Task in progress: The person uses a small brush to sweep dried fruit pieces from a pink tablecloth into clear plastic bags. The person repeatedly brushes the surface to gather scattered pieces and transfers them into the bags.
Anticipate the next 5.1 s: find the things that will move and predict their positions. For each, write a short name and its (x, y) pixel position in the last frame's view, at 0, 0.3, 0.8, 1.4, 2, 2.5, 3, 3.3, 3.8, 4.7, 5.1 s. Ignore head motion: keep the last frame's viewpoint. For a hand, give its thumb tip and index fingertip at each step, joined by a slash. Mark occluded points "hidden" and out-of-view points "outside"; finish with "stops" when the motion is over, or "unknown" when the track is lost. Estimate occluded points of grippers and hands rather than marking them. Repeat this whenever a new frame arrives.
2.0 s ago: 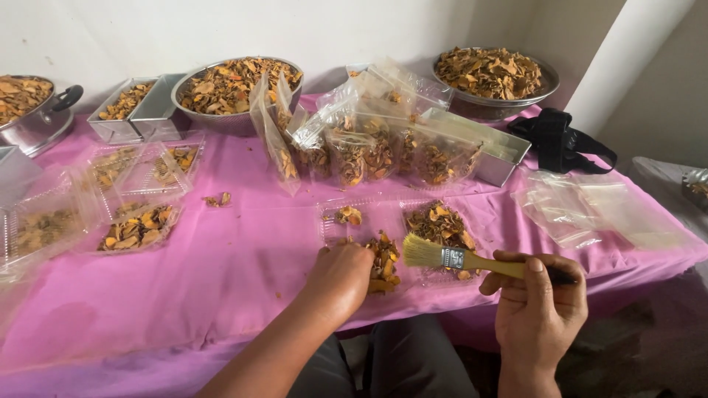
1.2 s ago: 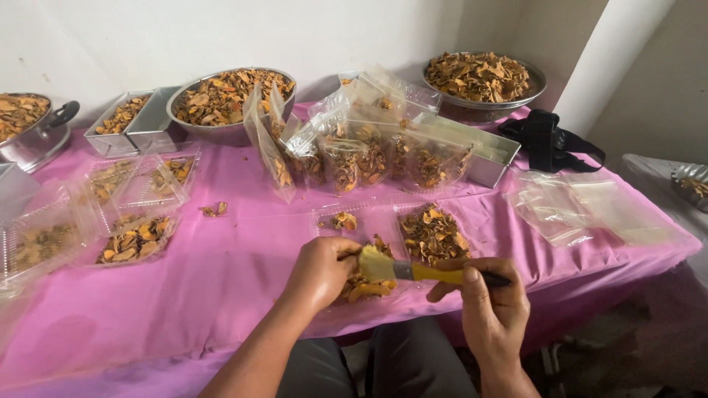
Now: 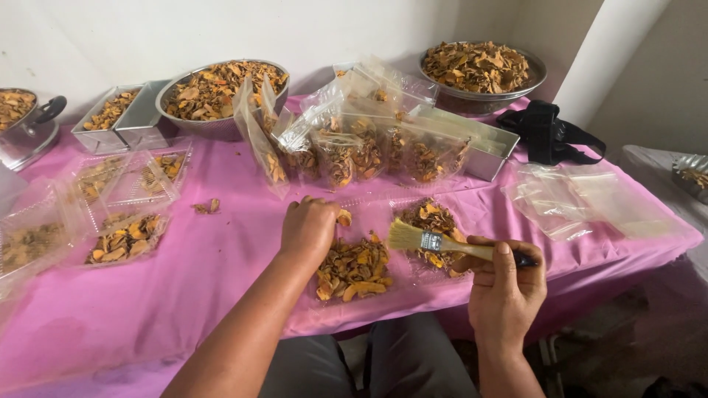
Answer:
small yellow-handled paintbrush: (460, 248) (461, 247) (469, 247) (442, 265) (433, 259) (443, 261) (430, 256) (458, 248) (471, 250) (381, 201) (378, 202)
dried orange fruit slice: hidden hidden hidden (360, 249) (359, 249) (344, 238) (331, 222) (323, 212) hidden hidden hidden
left hand: (321, 223)/(328, 230) (339, 239)/(342, 250) (339, 258)/(356, 266) (356, 248)/(358, 242) (357, 254)/(357, 230) (349, 247)/(344, 223) (351, 258)/(356, 222) (332, 218)/(333, 201) (323, 224)/(336, 229) (329, 254)/(334, 263) (327, 262)/(334, 266)
right hand: (503, 245)/(504, 248) (504, 246)/(504, 249) (512, 246)/(512, 247) (481, 260)/(480, 257) (476, 254)/(473, 254) (485, 256)/(484, 256) (473, 258)/(471, 252) (500, 249)/(504, 246) (514, 250)/(518, 250) (398, 192)/(397, 187) (394, 191)/(392, 186)

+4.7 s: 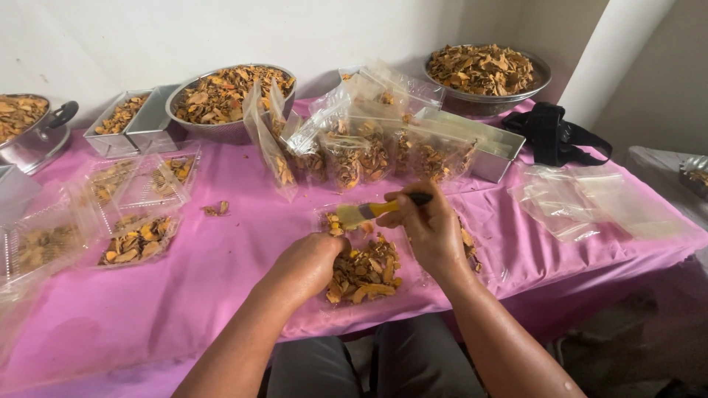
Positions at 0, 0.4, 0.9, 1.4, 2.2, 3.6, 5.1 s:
small yellow-handled paintbrush: (385, 207) (383, 208) (427, 212) (443, 237) (454, 246) (474, 250) (426, 275)
left hand: (333, 260)/(339, 269) (332, 267)/(339, 272) (325, 265)/(336, 274) (346, 245)/(357, 249) (319, 218)/(336, 197) (359, 272)/(373, 278) (340, 257)/(299, 215)
right hand: (402, 198)/(402, 193) (399, 197)/(397, 192) (452, 209)/(453, 204) (478, 243)/(479, 239) (487, 251)/(488, 254) (509, 257)/(502, 257) (456, 271)/(452, 269)

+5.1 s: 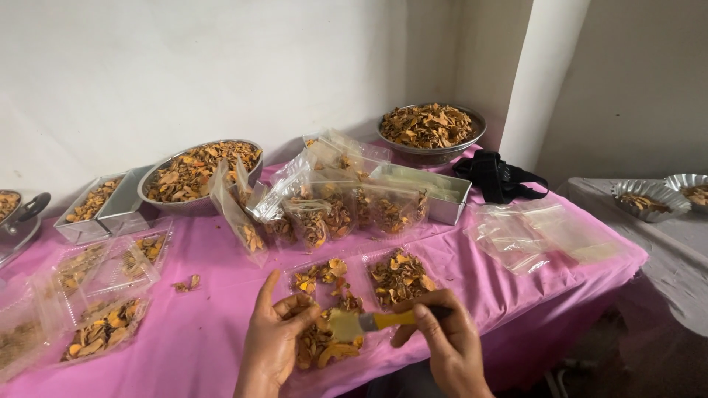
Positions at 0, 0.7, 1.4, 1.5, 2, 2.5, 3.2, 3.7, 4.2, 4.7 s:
small yellow-handled paintbrush: (392, 318) (399, 288) (415, 290) (414, 293) (416, 294) (414, 296) (412, 297) (417, 294) (401, 293) (382, 309)
dried orange fruit slice: (321, 315) (320, 312) (296, 263) (303, 260) hidden hidden hidden hidden hidden hidden
left hand: (314, 311)/(273, 274) (322, 313)/(290, 272) (305, 271)/(301, 244) (303, 269)/(306, 241) (310, 326)/(326, 334) (325, 306)/(342, 314) (317, 320)/(334, 325) (336, 292)/(335, 302) (321, 306)/(328, 294) (323, 300)/(323, 284)
right hand: (418, 311)/(415, 309) (435, 287)/(430, 284) (447, 286)/(449, 286) (445, 290)/(446, 291) (449, 290)/(447, 290) (445, 292)/(446, 293) (444, 292)/(445, 291) (448, 293)/(451, 289) (431, 290)/(429, 289) (412, 302)/(411, 304)

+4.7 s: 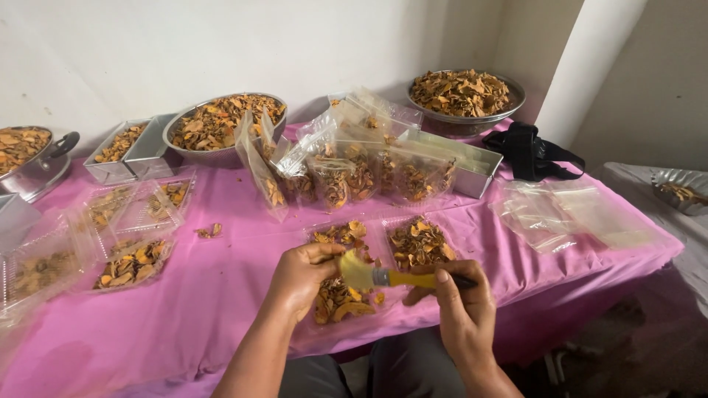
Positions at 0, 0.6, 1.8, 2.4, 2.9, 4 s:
small yellow-handled paintbrush: (408, 279) (404, 283) (442, 264) (437, 268) (438, 268) (418, 273)
left hand: (344, 264)/(345, 249) (329, 263)/(327, 248) (313, 284)/(331, 279) (331, 284)/(340, 286) (321, 289)/(339, 271) (340, 261)/(344, 243)
right hand: (440, 275)/(438, 276) (441, 274)/(440, 276) (482, 266)/(478, 265) (475, 271)/(471, 268) (476, 270)/(473, 266) (443, 272)/(443, 272)

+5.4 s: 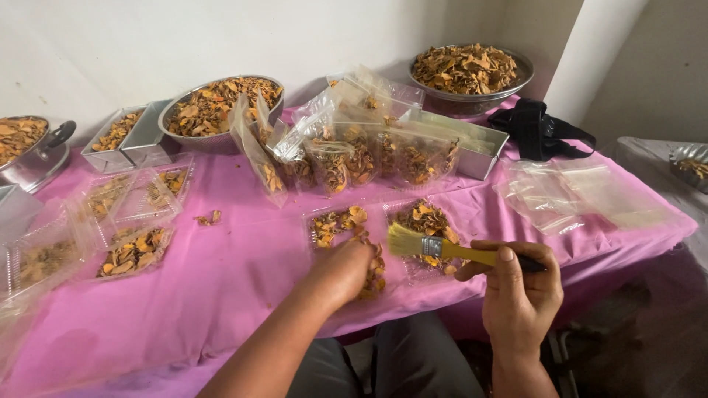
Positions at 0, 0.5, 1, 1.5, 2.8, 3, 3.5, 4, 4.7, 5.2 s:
small yellow-handled paintbrush: (462, 253) (451, 258) (427, 261) (419, 265) (425, 237) (407, 243) (449, 243) (455, 245) (446, 248) (451, 250)
left hand: (358, 270)/(366, 282) (351, 282)/(366, 282) (352, 255)/(366, 247) (352, 250)/(347, 237) (346, 249)/(343, 239) (338, 254)/(339, 235) (336, 211)/(342, 203) (323, 257)/(337, 264) (333, 279)/(342, 284) (322, 277)/(345, 278)
right hand: (505, 252)/(505, 251) (490, 255)/(487, 255) (458, 261)/(458, 261) (457, 259)/(454, 261) (456, 230)/(457, 234) (442, 234)/(443, 233) (485, 236)/(485, 241) (493, 240)/(498, 241) (482, 243)/(482, 244) (489, 245)/(490, 248)

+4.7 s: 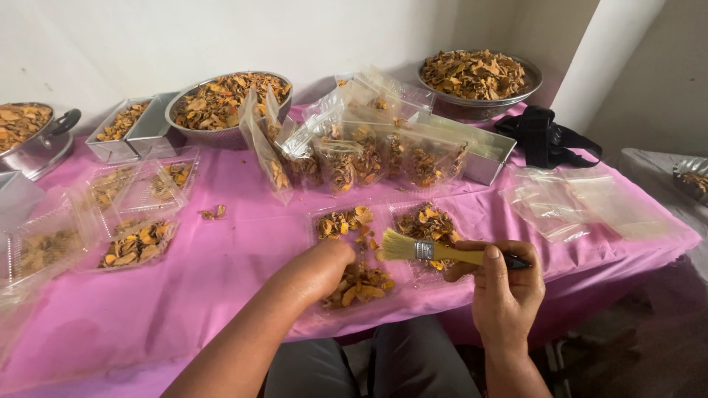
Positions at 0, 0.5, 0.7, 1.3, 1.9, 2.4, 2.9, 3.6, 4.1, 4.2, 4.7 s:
small yellow-handled paintbrush: (454, 254) (459, 256) (458, 257) (434, 261) (433, 263) (442, 249) (420, 264) (425, 266) (420, 264) (424, 264) (416, 266)
dried orange fruit slice: hidden hidden hidden (351, 254) (361, 259) (357, 250) (355, 241) (350, 238) (351, 238) (354, 238) (349, 247)
left hand: (336, 281)/(345, 286) (325, 278)/(348, 280) (324, 282)/(346, 280) (346, 264)/(360, 264) (362, 274)/(362, 259) (362, 264)/(359, 256) (355, 242)/(353, 239) (349, 238)/(346, 234) (352, 238)/(350, 235) (354, 239)/(354, 233) (355, 248)/(354, 241)
right hand: (491, 250)/(490, 252) (498, 253)/(498, 256) (497, 254)/(495, 254) (469, 264)/(467, 258) (460, 256)/(459, 259) (483, 250)/(482, 252) (443, 259)/(439, 257) (447, 259)/(443, 263) (441, 263)/(439, 263) (446, 262)/(443, 263) (436, 262)/(433, 265)

